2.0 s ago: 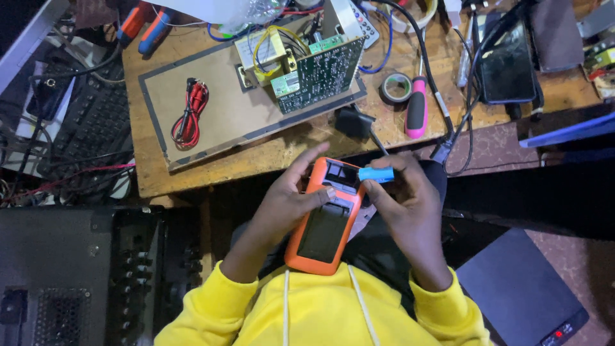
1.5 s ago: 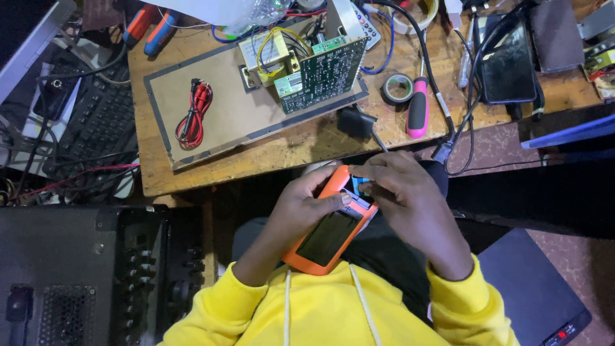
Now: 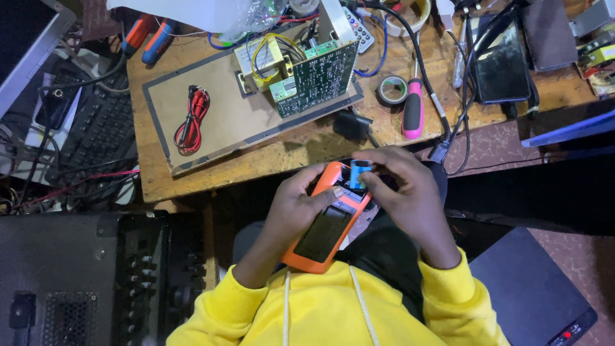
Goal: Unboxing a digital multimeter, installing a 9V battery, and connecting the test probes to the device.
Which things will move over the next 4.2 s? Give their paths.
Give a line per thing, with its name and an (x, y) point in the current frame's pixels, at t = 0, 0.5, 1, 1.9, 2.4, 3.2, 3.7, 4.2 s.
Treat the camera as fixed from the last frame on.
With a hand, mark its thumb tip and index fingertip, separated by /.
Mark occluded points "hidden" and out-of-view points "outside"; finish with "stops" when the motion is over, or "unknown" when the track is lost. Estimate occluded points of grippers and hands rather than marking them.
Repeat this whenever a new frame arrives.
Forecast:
blue 9V battery: (360, 174) (353, 175) (351, 172) (358, 174) (362, 180) (369, 190) (359, 189) (337, 189)
left hand: (346, 194)/(337, 166) (341, 180)/(331, 157) (343, 188)/(333, 160) (350, 192)/(339, 163) (348, 194)/(342, 156) (353, 202)/(352, 165) (345, 205)/(341, 165) (328, 202)/(326, 170)
right hand: (363, 174)/(355, 153) (357, 188)/(367, 166) (358, 181)/(363, 157) (362, 183)/(372, 159) (363, 192)/(374, 170) (376, 202)/(384, 186) (363, 202)/(372, 182) (344, 197)/(349, 182)

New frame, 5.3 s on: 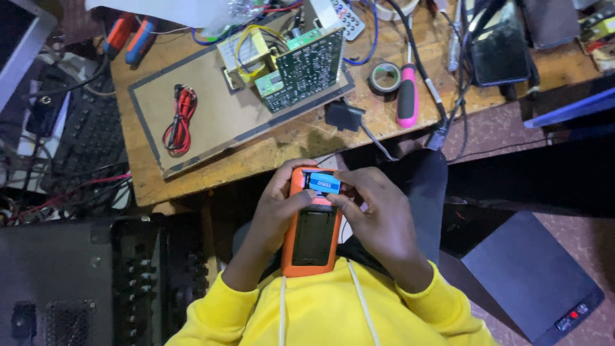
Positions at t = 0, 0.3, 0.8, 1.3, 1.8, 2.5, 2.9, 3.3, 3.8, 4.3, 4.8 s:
blue 9V battery: (324, 184) (323, 184) (322, 181) (319, 187) (320, 191) (319, 188) (323, 193) (325, 192) (326, 191) (323, 194) (321, 197)
left hand: (315, 194)/(315, 164) (318, 197)/(319, 167) (312, 195)/(313, 167) (312, 187)/(312, 170) (320, 195)/(315, 180) (322, 205)/(314, 176) (328, 215)/(328, 176) (322, 210)/(330, 179) (321, 207)/(332, 175) (320, 217)/(328, 186) (320, 218)/(320, 186)
right hand: (329, 197)/(335, 172) (332, 191)/(335, 179) (321, 190)/(333, 184) (327, 190)/(325, 176) (331, 201)/(326, 182) (332, 197)/(332, 175) (335, 203)/(331, 186) (330, 202)/(332, 176) (332, 205)/(336, 182) (338, 203)/(335, 191) (331, 200)/(329, 188)

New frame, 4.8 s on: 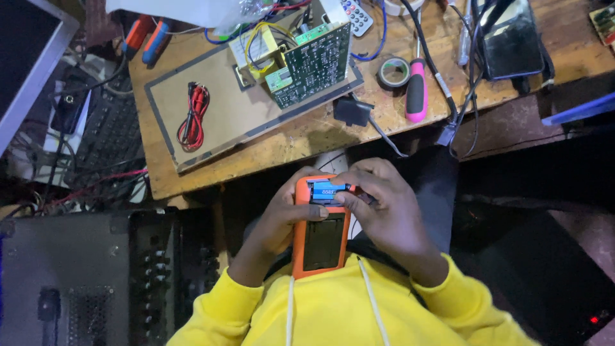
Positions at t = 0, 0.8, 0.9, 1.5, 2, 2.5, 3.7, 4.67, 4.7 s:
blue 9V battery: (329, 191) (335, 204) (335, 199) (334, 190) (373, 199) (372, 199) (362, 188) (356, 187) (353, 187)
left hand: (327, 212)/(328, 181) (338, 227)/(336, 195) (337, 222)/(335, 193) (335, 210)/(336, 174) (332, 202)/(328, 168) (338, 204)/(335, 169) (344, 204)/(341, 170) (338, 199)/(342, 171) (338, 199)/(342, 173)
right hand: (339, 194)/(337, 182) (350, 205)/(355, 187) (349, 202)/(353, 183) (343, 200)/(348, 182) (368, 215)/(372, 190) (370, 208)/(370, 188) (363, 199)/(371, 191) (350, 196)/(361, 180) (347, 195)/(359, 179)

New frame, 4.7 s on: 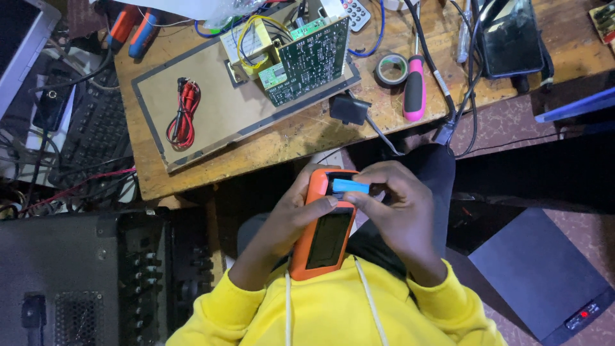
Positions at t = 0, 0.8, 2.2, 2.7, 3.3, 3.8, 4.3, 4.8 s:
blue 9V battery: (350, 187) (333, 182) (323, 185) (331, 190) hidden hidden hidden hidden
black battery cover: (349, 109) (349, 109) (350, 106) (334, 175) (337, 186) (336, 188) (328, 196) (328, 196)
left hand: (335, 201)/(339, 173) (326, 196)/(327, 169) (321, 202)/(319, 174) (328, 205)/(327, 173) (327, 196)/(330, 177) (326, 187)/(330, 178) (320, 179)/(327, 182) (316, 184)/(327, 179)
right hand: (344, 196)/(356, 179) (345, 176)/(338, 172) (357, 117)/(357, 108) (348, 165)/(336, 158) (341, 191)/(334, 166) (337, 195)/(331, 169) (329, 202)/(325, 180) (335, 204)/(338, 178)

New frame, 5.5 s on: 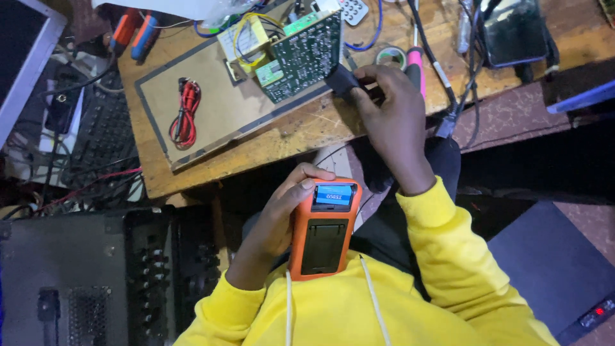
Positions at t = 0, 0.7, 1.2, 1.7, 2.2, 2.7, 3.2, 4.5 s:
orange digital multimeter: (324, 229) (310, 222) (319, 225) (320, 226) (316, 223) (319, 224) stops
blue 9V battery: (333, 196) (313, 185) (327, 192) (330, 195) (358, 188) (365, 183) (367, 195) (358, 193)
black battery cover: (343, 83) (344, 95) stops
left hand: (307, 180)/(327, 176) (289, 177)/(317, 161) (306, 188)/(327, 171) (309, 183)/(337, 169) (297, 179)/(322, 164) (310, 181)/(331, 168) (308, 180)/(329, 168) (345, 207)/(335, 188)
right hand: (355, 93)/(358, 76) (328, 166)/(327, 159) (333, 202)/(339, 178) (337, 210)/(331, 186) (366, 197)/(357, 179) (373, 189)/(369, 173) (368, 204)/(374, 184) (364, 201)/(372, 187)

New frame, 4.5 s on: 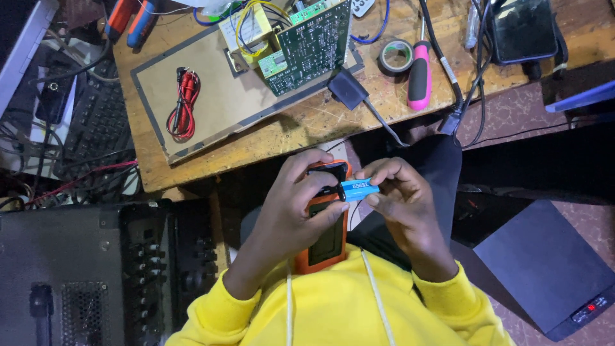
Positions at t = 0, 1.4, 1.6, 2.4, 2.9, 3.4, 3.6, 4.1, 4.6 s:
blue 9V battery: (359, 189) (358, 196) (369, 195) (352, 180) (337, 175) (335, 180) (333, 180) (331, 178) (333, 190)
left hand: (346, 204)/(337, 184) (334, 194)/(338, 186) (335, 194)/(335, 182) (320, 192)/(319, 160) (320, 199)/(317, 155) (308, 198)/(316, 157) (312, 198)/(319, 158) (323, 191)/(319, 162) (325, 196)/(316, 176)
right hand: (366, 198)/(374, 184) (347, 196)/(340, 172) (348, 183)/(352, 168) (337, 186)/(338, 160) (335, 184)/(342, 160) (333, 192)/(351, 176) (333, 195)/(344, 176) (344, 178)/(342, 173) (345, 194)/(350, 186)

